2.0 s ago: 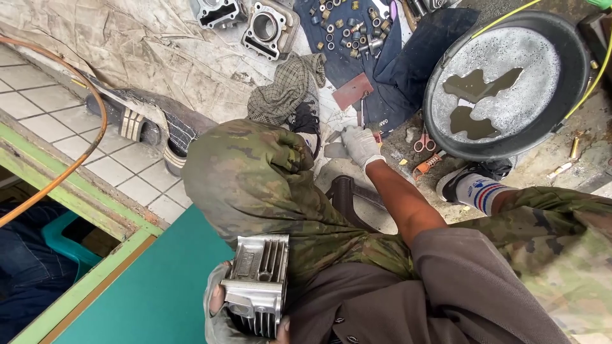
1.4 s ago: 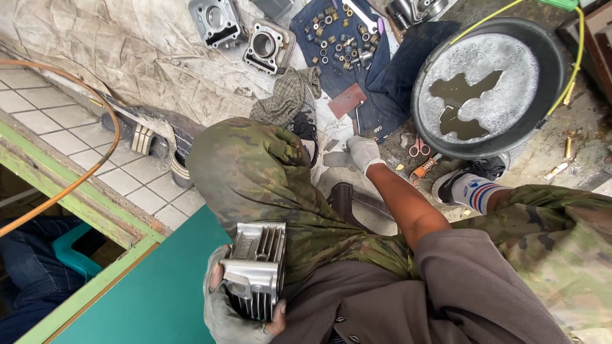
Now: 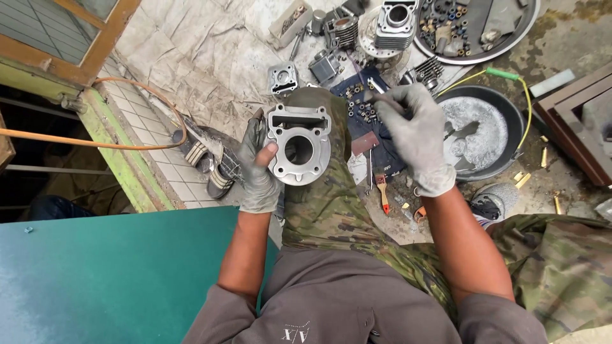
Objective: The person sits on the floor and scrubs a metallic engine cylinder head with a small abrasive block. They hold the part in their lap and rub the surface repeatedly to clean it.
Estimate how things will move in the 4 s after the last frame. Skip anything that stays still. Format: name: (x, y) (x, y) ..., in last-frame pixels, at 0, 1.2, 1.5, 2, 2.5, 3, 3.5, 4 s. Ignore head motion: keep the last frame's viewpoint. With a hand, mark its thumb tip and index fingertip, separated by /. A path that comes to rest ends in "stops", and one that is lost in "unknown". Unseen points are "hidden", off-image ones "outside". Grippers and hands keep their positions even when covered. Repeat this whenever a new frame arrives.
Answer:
silver finned engine cylinder block: (298, 143) (294, 126) (300, 125) (289, 132) (296, 129) (300, 128) (301, 124) (310, 127)
small gray-brown abrasive pad: (384, 99) (319, 116) (325, 116) (313, 126) (318, 114) (329, 114) (327, 110) (333, 110)
left hand: (276, 144)/(262, 111) (273, 136)/(254, 111) (289, 144)/(267, 116) (268, 135)/(264, 113) (306, 184)/(257, 102) (308, 182)/(268, 99) (285, 117)/(265, 84) (303, 113)/(301, 99)
right hand: (374, 107)/(375, 99) (318, 138)/(314, 123) (324, 141)/(318, 124) (316, 147)/(307, 129) (307, 149)/(312, 119) (316, 162)/(328, 120) (315, 157)/(327, 113) (319, 157)/(328, 115)

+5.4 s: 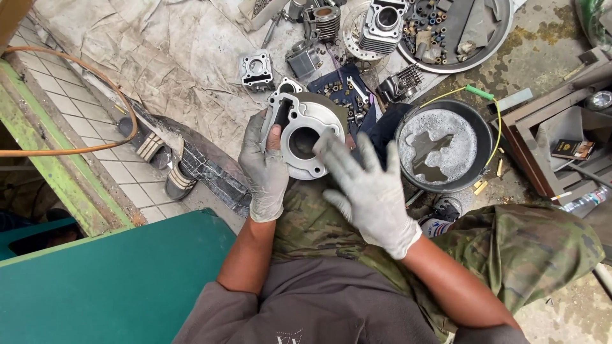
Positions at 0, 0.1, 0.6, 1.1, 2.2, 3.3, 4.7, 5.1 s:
silver finned engine cylinder block: (300, 137) (307, 139) (311, 139) (315, 138) (321, 139) (339, 141) (322, 142) (319, 140)
small gray-brown abrasive pad: (327, 144) (338, 126) (331, 144) (319, 165) (356, 129) (358, 142) (336, 168) (348, 144)
left hand: (279, 127)/(271, 112) (284, 128)/(275, 112) (295, 128)/(286, 112) (293, 126)/(284, 112) (301, 127)/(295, 110) (319, 126)/(314, 109) (302, 126)/(292, 108) (298, 125)/(289, 110)
right hand: (323, 196)/(321, 152) (325, 187)/(331, 136) (323, 202)/(322, 159) (318, 219)/(316, 166) (329, 186)/(350, 135) (343, 205)/(349, 152) (343, 214)/(330, 170) (350, 194)/(343, 146)

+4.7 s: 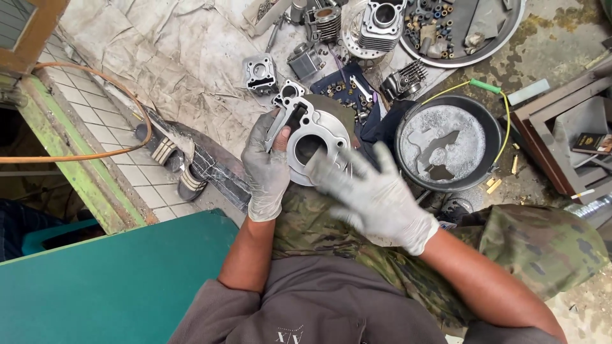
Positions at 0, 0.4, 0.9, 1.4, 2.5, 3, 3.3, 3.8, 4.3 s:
small gray-brown abrasive pad: (319, 168) (330, 144) (336, 134) (335, 136) (310, 177) (317, 172) (318, 176) (328, 156) (335, 146)
right hand: (328, 213)/(313, 170) (333, 194)/(325, 146) (334, 195)/(322, 145) (327, 202)/(316, 152) (317, 207)/(309, 171) (322, 203)/(319, 159) (326, 204)/(322, 162) (331, 194)/(326, 150) (335, 191)/(331, 149)

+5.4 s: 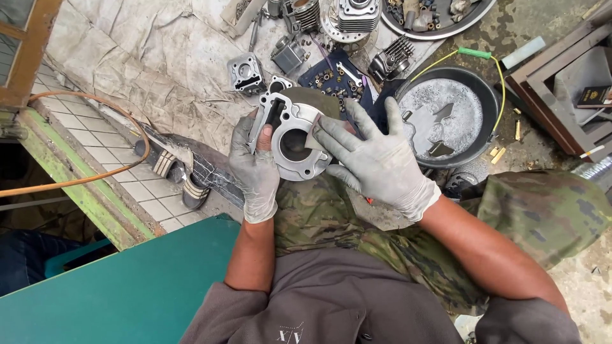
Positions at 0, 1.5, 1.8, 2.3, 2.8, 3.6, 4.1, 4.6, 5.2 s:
small gray-brown abrasive pad: (318, 134) (309, 158) (307, 162) (318, 136) (307, 155) (301, 176) (317, 146) (318, 137) (318, 139)
right hand: (319, 181)/(314, 138) (316, 190)/(311, 147) (316, 190)/(310, 150) (325, 178)/(316, 139) (315, 199)/(302, 162) (311, 206)/(300, 166) (317, 190)/(316, 140) (317, 185)/(313, 143) (318, 183)/(314, 140)

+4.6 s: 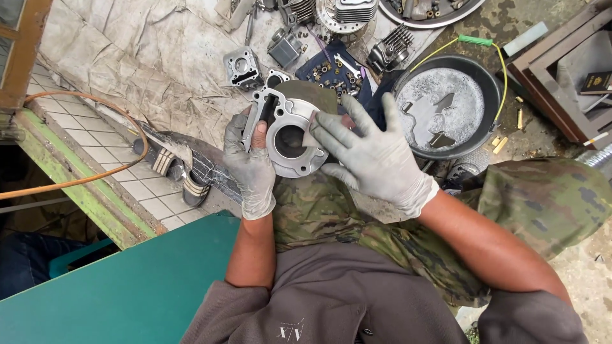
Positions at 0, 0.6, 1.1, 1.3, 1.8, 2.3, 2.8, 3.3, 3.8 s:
small gray-brown abrasive pad: (316, 131) (315, 133) (306, 154) (302, 166) (315, 132) (302, 154) (301, 160) (313, 132) (298, 166)
right hand: (316, 181)/(310, 137) (316, 179)/(312, 135) (313, 193)/(301, 155) (309, 193)/(304, 155) (316, 175)/(310, 135) (310, 198)/(298, 163) (309, 194)/(303, 153) (312, 181)/(305, 140) (308, 203)/(297, 164)

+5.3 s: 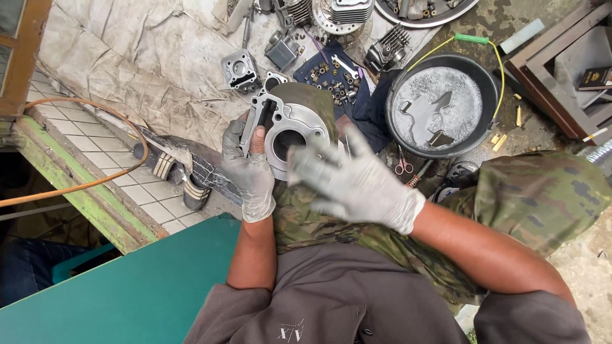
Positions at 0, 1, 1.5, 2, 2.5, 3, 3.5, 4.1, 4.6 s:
small gray-brown abrasive pad: (299, 165) (299, 164) (308, 142) (302, 160) (315, 137) (297, 167) (319, 131) (303, 150) (301, 158)
left hand: (265, 126)/(253, 115) (257, 128)/(243, 117) stops
right hand: (309, 197)/(298, 155) (308, 198)/(297, 153) (311, 192)/(298, 146) (310, 196)/(299, 148) (318, 183)/(303, 139) (306, 199)/(290, 156) (321, 169)/(305, 135) (309, 194)/(295, 156) (310, 189)/(296, 146)

